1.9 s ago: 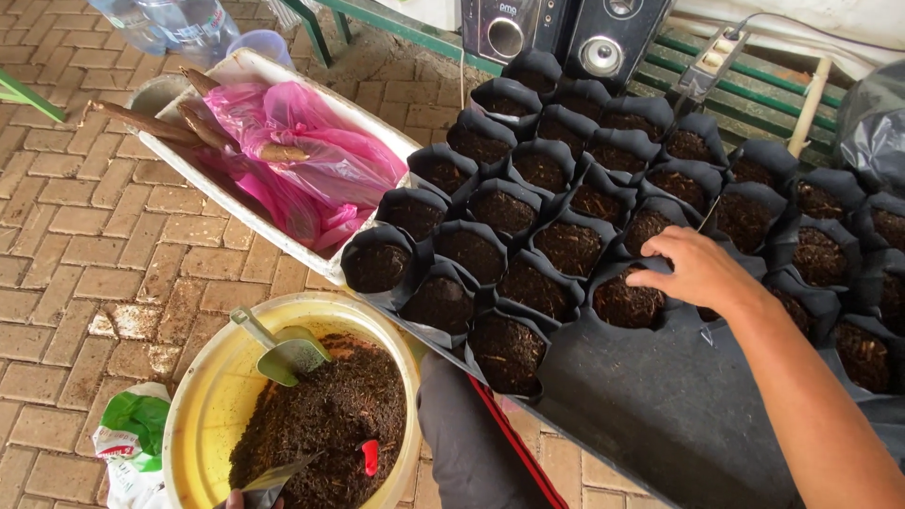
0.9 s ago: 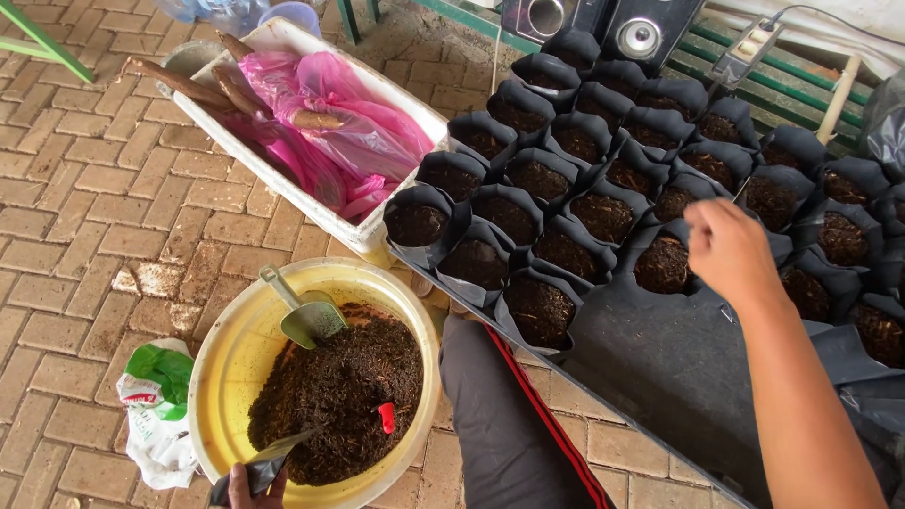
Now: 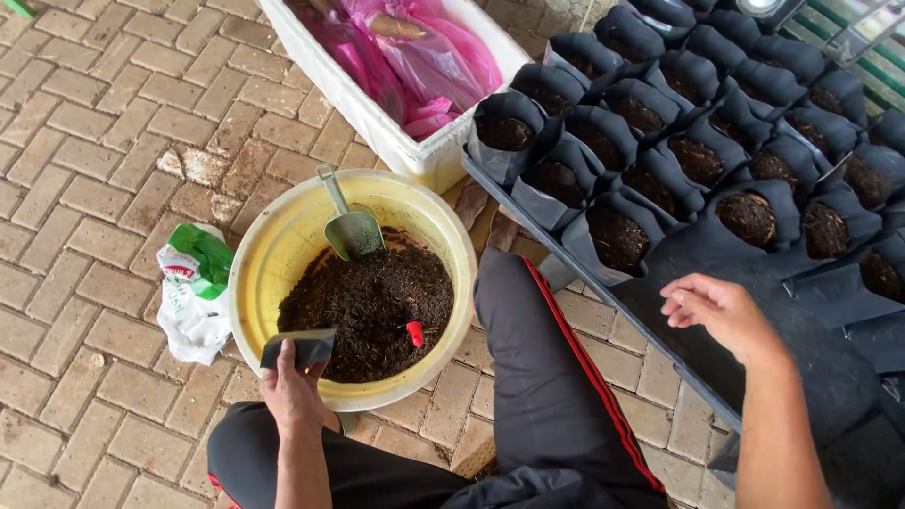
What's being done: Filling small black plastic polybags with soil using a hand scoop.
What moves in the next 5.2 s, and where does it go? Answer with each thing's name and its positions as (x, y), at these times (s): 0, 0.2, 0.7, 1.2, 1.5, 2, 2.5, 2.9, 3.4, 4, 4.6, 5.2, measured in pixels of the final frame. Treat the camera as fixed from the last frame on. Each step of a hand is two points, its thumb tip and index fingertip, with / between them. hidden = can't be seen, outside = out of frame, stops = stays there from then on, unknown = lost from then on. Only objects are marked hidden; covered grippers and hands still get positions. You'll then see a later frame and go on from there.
black plastic polybag: (298, 349) (317, 329) (374, 312) (407, 309) (408, 306) (421, 286) (414, 289) (411, 280) (431, 274) (421, 276) (426, 280) (409, 268)
left hand: (282, 344)/(287, 342) (316, 329)/(315, 328) (394, 302)/(399, 308) (401, 314)/(400, 326) (404, 313)/(398, 320) (398, 324)/(401, 309) (371, 316)/(389, 291) (393, 309)/(392, 278) (411, 310)/(417, 306) (402, 305)/(409, 302) (404, 305)/(414, 305) (399, 293)/(401, 270)
right hand: (673, 292)/(662, 291) (542, 269)/(528, 268) (395, 326)/(397, 312) (426, 292)/(424, 297) (425, 303)/(425, 307) (467, 269)/(458, 265) (450, 282)/(444, 286) (415, 292)/(407, 293) (439, 302)/(441, 305) (440, 275)/(423, 274) (426, 248)/(428, 249) (399, 234)/(404, 233)

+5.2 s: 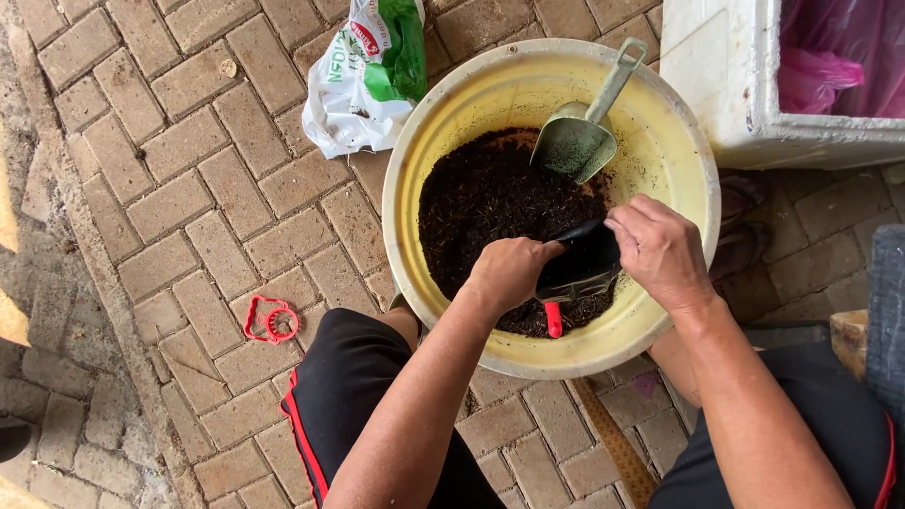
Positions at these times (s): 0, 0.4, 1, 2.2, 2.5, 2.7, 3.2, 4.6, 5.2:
black plastic polybag: (578, 262) (578, 257) (572, 233) (571, 233) (580, 232) (578, 223) (555, 228) (551, 222) (537, 198)
left hand: (540, 272)/(561, 247) (536, 260)/(547, 243) (546, 252)/(561, 215) (532, 232)/(542, 198) (529, 231)/(550, 202) (547, 187)/(526, 169) (492, 189)/(508, 200) (496, 159)/(514, 167) (485, 144)/(497, 153)
right hand: (607, 222)/(612, 224) (609, 214)/(618, 217) (579, 252)/(571, 245) (553, 286)/(542, 259) (536, 273)/(538, 267) (540, 261)/(538, 249) (559, 261)/(547, 247) (533, 240)/(523, 208) (582, 191)/(576, 188)

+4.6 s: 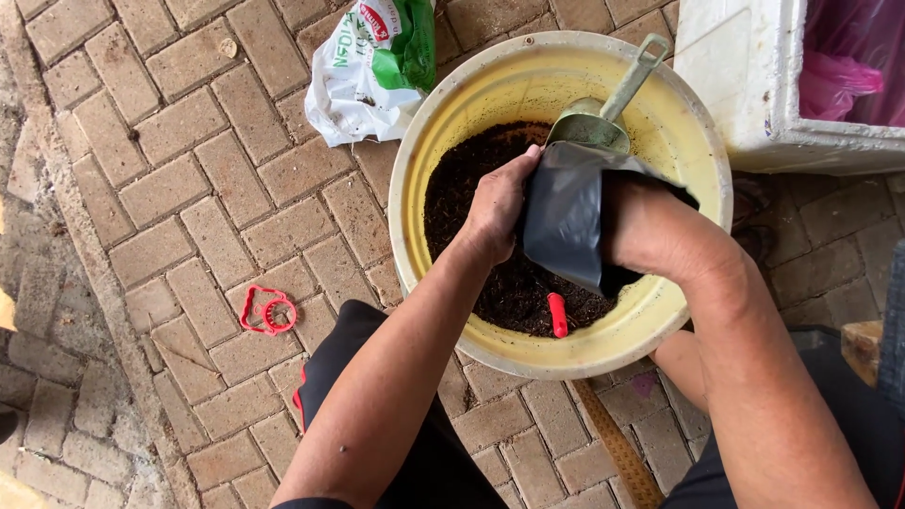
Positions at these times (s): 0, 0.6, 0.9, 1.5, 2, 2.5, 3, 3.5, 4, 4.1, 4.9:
black plastic polybag: (587, 215) (570, 188) (564, 174) (563, 155) (567, 158) (552, 183) (541, 176) (532, 180) (562, 167) (566, 162) (520, 167)
red-handled hand trowel: (557, 308) (557, 308) (561, 320) hidden hidden hidden hidden hidden (592, 347) (565, 349) hidden
left hand: (531, 144)/(547, 154) (519, 127)/(529, 138) (486, 111)/(505, 123) (457, 96)/(479, 103) (460, 100)/(489, 111) (456, 125)/(478, 123) (452, 123)/(471, 125) (444, 122)/(467, 122) (463, 110)/(487, 116) (462, 103)/(488, 110) (424, 106)/(453, 110)
right hand: (567, 234)/(558, 199) (630, 185)/(623, 181) (552, 309)/(584, 305) (535, 216)/(533, 214) (534, 271)/(530, 270) (526, 267)/(521, 247) (527, 298)/(515, 264) (506, 293)/(518, 294) (581, 310)/(584, 322) (562, 323)/(564, 334) (508, 308)/(505, 309)

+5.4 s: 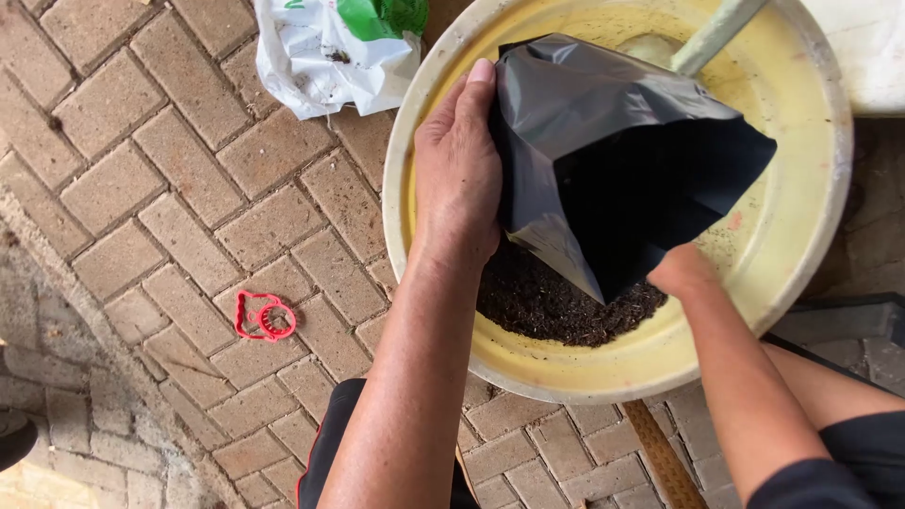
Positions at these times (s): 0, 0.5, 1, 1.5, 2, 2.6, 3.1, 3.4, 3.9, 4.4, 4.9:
black plastic polybag: (619, 158) (584, 188) (544, 191) (542, 187) (608, 215) (680, 224) (661, 203) (652, 165) (598, 86) (596, 86) (544, 140)
red-handled hand trowel: hidden hidden (595, 292) (675, 299) (789, 304) (769, 279) (737, 238) outside (707, 253) (622, 264) (575, 270)
left hand: (476, 73)/(496, 72) (480, 93)/(496, 90) (460, 103)/(475, 111) (465, 112)/(472, 120) (542, 133)/(541, 137) (592, 152)/(597, 155) (564, 134)/(636, 154) (548, 85)/(606, 111) (457, 40)/(509, 66) (446, 36)/(500, 68) (438, 68)/(476, 91)
right hand: (648, 258)/(659, 275) (574, 235)/(579, 255) (605, 285)/(599, 258) (708, 309)/(703, 266) (794, 287)/(779, 313) (757, 242)/(743, 271) (785, 241)/(799, 218) outside (661, 207)/(665, 213) (584, 261)/(584, 267) (594, 268)/(595, 281)

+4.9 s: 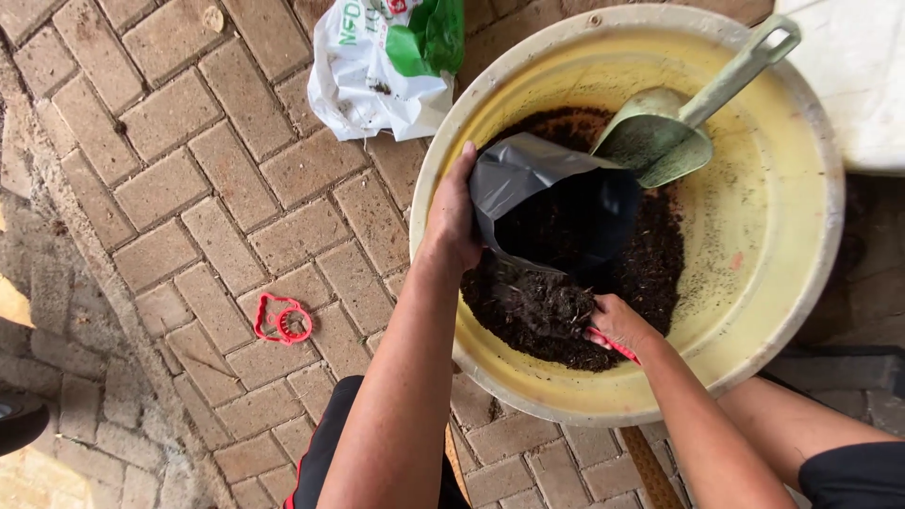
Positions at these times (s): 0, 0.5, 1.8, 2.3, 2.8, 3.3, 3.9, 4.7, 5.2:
black plastic polybag: (552, 206) (570, 228) (631, 270) (604, 206) (614, 159) (594, 189) (594, 244) (626, 249) (619, 228)
red-handled hand trowel: (570, 315) (762, 377) (741, 333) (660, 326) (591, 351) (588, 327) (812, 417) (721, 305) (577, 310)
left hand: (469, 144)/(496, 161) (495, 169)/(512, 188) (553, 203)/(604, 222) (517, 156)/(568, 167) (502, 126)/(547, 148) (505, 141)/(538, 152) (520, 196)/(558, 208) (543, 197)/(595, 207) (530, 179)/(574, 192)
right hand: (588, 315)/(587, 327) (763, 366)/(757, 374) (760, 369)/(774, 364) (688, 335)/(698, 331) (593, 339)/(594, 353) (605, 322)/(601, 322) (834, 387)/(791, 391) (760, 339)/(773, 333) (598, 326)/(597, 329)

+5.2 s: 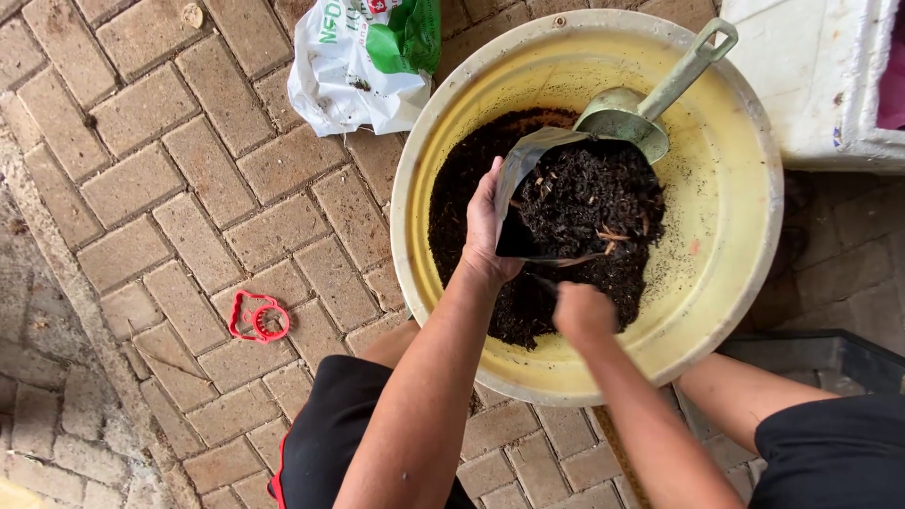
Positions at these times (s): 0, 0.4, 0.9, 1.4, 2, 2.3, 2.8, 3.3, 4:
black plastic polybag: (577, 198) (564, 207) (548, 210) (575, 242) (595, 228) (596, 237) (602, 256) (599, 245) (601, 221)
red-handled hand trowel: (549, 287) (587, 342) (569, 331) stops
left hand: (494, 158)/(535, 169) (484, 168)/(519, 170) (478, 188)/(521, 177) (478, 220)/(531, 196) (498, 214)/(562, 194) (503, 212)/(558, 193) (520, 216)/(570, 204) (519, 219)/(567, 206) (527, 209)/(577, 212)
right hand: (569, 302)/(568, 305) (564, 316)/(564, 309) (660, 261)/(627, 253) (618, 293)/(611, 294) (704, 290)/(681, 263) (700, 288)/(676, 273) (667, 213)/(669, 212) (690, 215)/(689, 229) (600, 346)/(610, 356)

